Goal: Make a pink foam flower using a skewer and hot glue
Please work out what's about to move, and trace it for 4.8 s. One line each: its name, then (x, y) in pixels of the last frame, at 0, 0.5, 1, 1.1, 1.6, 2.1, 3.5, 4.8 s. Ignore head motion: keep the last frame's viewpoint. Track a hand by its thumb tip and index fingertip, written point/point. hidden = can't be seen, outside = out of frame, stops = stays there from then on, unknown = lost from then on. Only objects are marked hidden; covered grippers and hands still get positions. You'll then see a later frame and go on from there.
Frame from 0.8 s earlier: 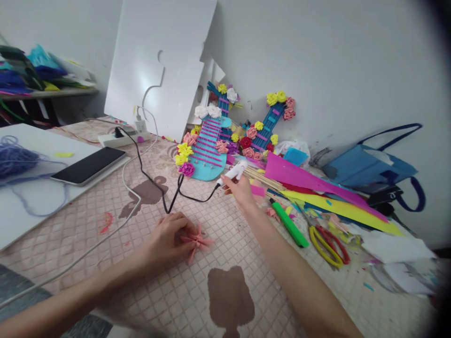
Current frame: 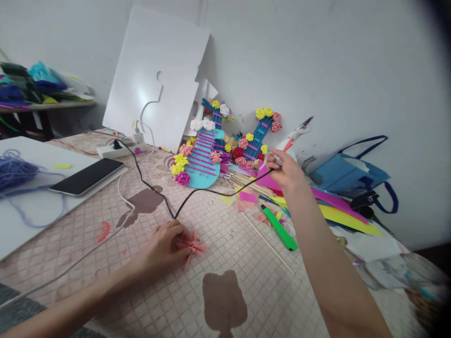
white hot glue gun: (289, 143) (326, 151) (309, 161) (297, 172) (325, 165) (241, 181) (237, 183) (237, 183)
right hand: (270, 148)/(280, 151) (325, 149)/(319, 145) (290, 173)/(289, 173) (284, 183)/(280, 181) (311, 187)/(308, 190) (237, 192)/(240, 192) (238, 190)/(239, 191) (209, 261)/(194, 251)

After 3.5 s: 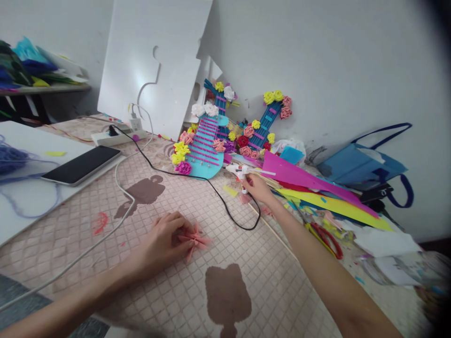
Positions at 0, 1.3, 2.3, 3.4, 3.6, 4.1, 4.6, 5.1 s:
pink foam flower with thin petals: (195, 239) (195, 239) (194, 240) (234, 239) stops
wooden skewer: (273, 232) (273, 232) (273, 232) (273, 232) (270, 227) (282, 243) (263, 235) (252, 237)
left hand: (191, 240)/(191, 238) (194, 241)/(192, 237) (183, 230)/(185, 222) (226, 205)/(226, 205) (224, 202)/(225, 199) (224, 198)/(222, 197) (228, 261)/(218, 251) (219, 236)/(216, 241)
right hand: (242, 181)/(242, 182) (211, 254)/(196, 244) (216, 251)/(205, 237) (272, 232)/(268, 232) (269, 226)/(269, 223) (292, 248)/(291, 251) (262, 237)/(258, 239) (256, 241)/(250, 238)

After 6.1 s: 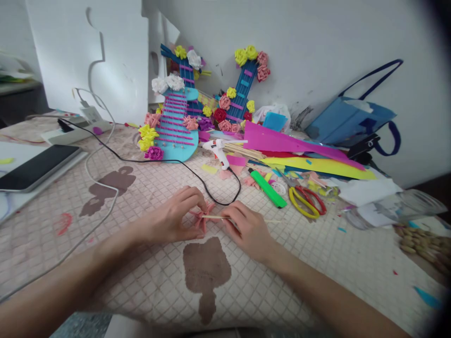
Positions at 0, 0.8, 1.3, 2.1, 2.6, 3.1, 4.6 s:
wooden skewer: (236, 219) (233, 226) stops
left hand: (203, 230)/(205, 216) (203, 232)/(211, 228) (200, 231)/(210, 229) (198, 231)/(205, 230) (197, 231)/(202, 230) (195, 229)/(200, 229) (195, 228)/(202, 227)
right hand: (225, 220)/(221, 220) (216, 232)/(213, 231) (217, 231)/(212, 231) (218, 231)/(215, 230) (218, 231)/(215, 230) (220, 229)/(217, 229) (217, 230)/(213, 229)

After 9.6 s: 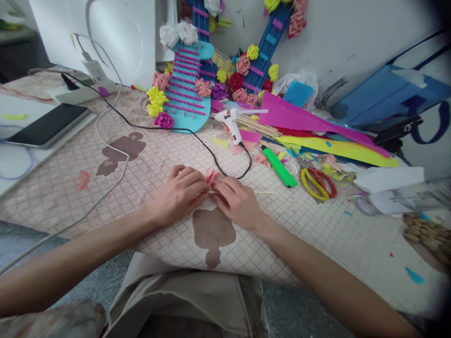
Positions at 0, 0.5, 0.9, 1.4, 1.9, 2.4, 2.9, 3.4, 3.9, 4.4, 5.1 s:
pink foam flower with thin petals: (211, 179) (211, 180) (212, 182) (211, 185) (210, 187) (209, 188) (209, 188) (209, 189) (210, 190) stops
left hand: (208, 193)/(208, 193) (209, 193)/(207, 193) (209, 193)/(208, 194) (207, 197)/(205, 198) (205, 199)/(203, 200) (201, 201)/(208, 202) (202, 201)/(207, 200) (204, 201)/(207, 201) (204, 199)/(206, 200) (204, 199)/(207, 199) (206, 201)/(205, 203)
right hand: (215, 194)/(213, 191) (214, 194)/(212, 193) (214, 194)/(212, 195) (214, 199)/(211, 198) (212, 200)/(211, 202) (212, 202)/(207, 199) (213, 201)/(206, 199) (213, 202)/(208, 201) (214, 200)/(209, 200) (215, 199)/(211, 200) (207, 208)/(215, 209)

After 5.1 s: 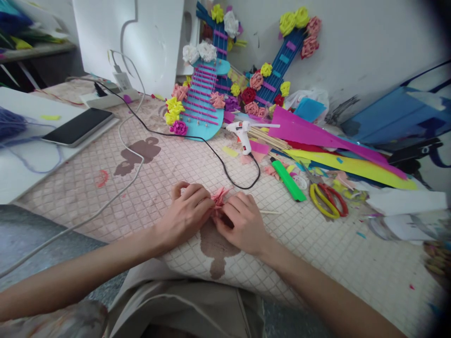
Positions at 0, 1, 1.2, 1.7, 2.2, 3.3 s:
right hand: (215, 215)/(223, 217) (223, 213)/(224, 211) (222, 213)/(222, 212) (222, 212)/(223, 217) (224, 212)/(225, 216) (216, 225)/(221, 229)

